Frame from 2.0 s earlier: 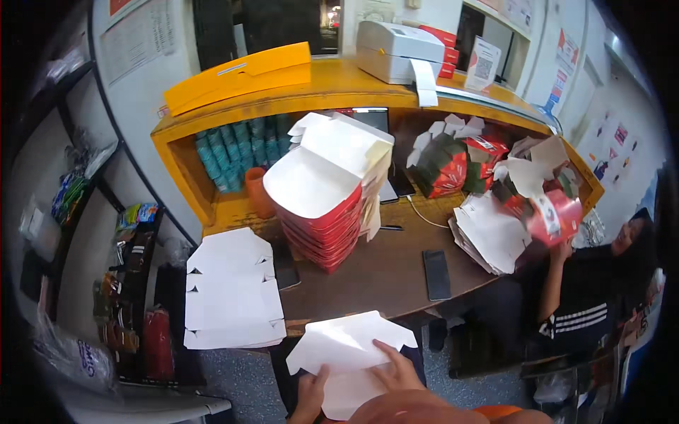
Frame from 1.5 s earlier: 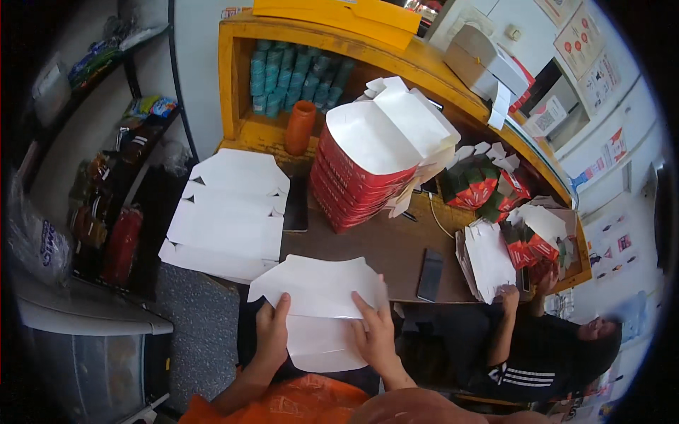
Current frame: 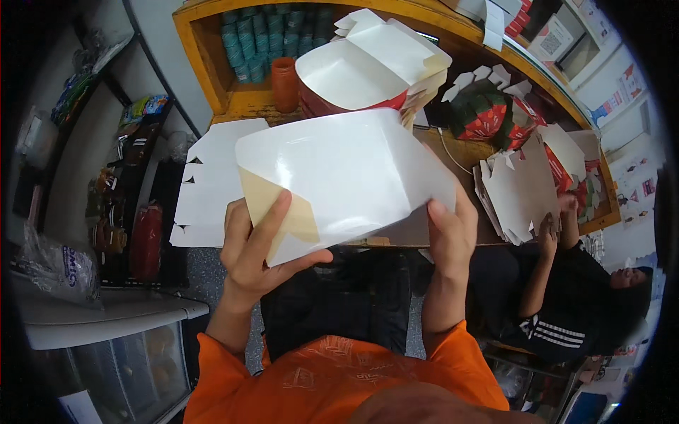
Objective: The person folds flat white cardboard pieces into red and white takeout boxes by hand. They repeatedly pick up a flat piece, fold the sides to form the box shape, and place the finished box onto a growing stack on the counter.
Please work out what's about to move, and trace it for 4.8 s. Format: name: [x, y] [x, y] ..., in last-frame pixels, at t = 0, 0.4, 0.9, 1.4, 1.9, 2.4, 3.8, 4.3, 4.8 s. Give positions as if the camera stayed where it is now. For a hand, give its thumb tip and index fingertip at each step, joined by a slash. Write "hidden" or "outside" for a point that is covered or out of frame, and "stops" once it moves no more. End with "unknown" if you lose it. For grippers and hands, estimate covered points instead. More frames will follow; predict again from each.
red and white cardboard takeout box: [339, 180] [337, 185] [320, 182] [342, 165] [271, 148] [354, 61] [353, 60] [366, 51] [365, 50]
left hand: [331, 256]/[289, 193] [327, 261]/[288, 205] [314, 260]/[276, 195] [324, 251]/[299, 176] [254, 170]/[235, 121] [274, 36]/[277, 32] [362, 113]/[358, 94] [375, 105]/[402, 73] [373, 102]/[396, 78]
right hand: [430, 205]/[414, 157] [454, 184]/[405, 163] [404, 164]/[383, 161] [430, 143]/[396, 144] [353, 249]/[381, 129] [377, 114]/[411, 42] [373, 128]/[374, 121] [400, 127]/[383, 110] [393, 118]/[388, 109]

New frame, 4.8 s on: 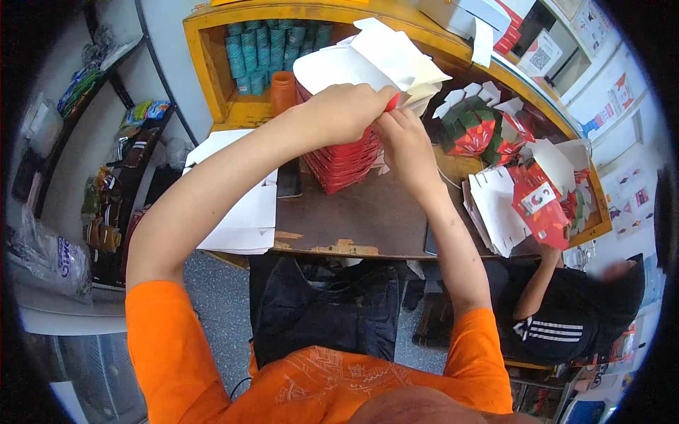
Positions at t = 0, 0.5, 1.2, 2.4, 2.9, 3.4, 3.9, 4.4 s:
red and white cardboard takeout box: [359, 66] [364, 72] [364, 70] [361, 78] [382, 86] [363, 89] [391, 100] [369, 88]
stack of red takeout boxes: [339, 161] [339, 161] [339, 161] [339, 161] [339, 161] [340, 142] [365, 154] [350, 149]
left hand: [365, 115]/[387, 93] [361, 125]/[392, 91] [369, 126]/[397, 98] [362, 130]/[386, 101] [361, 127]/[376, 103] [311, 70]/[313, 60] [292, 69]/[300, 89] [306, 120]/[321, 121]
right hand: [383, 130]/[378, 122] [388, 134]/[380, 121] [388, 132]/[385, 123] [370, 147]/[370, 135] [364, 148]/[371, 136] [358, 137]/[399, 110] [410, 123]/[418, 105] [408, 142]/[401, 126]

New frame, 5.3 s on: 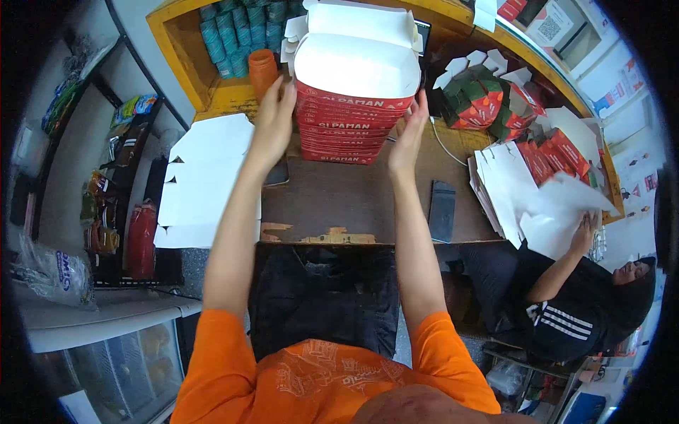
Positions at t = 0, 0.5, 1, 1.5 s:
flat white cardboard box blank: [207, 182] [213, 186] [275, 286] [301, 300]
left hand: [290, 94]/[280, 83] [211, 223]/[215, 214] [317, 321]/[310, 319] [331, 244]/[334, 234]
right hand: [418, 111]/[416, 95] [359, 235]/[360, 233] [327, 321]/[324, 297] [351, 300]/[351, 278]

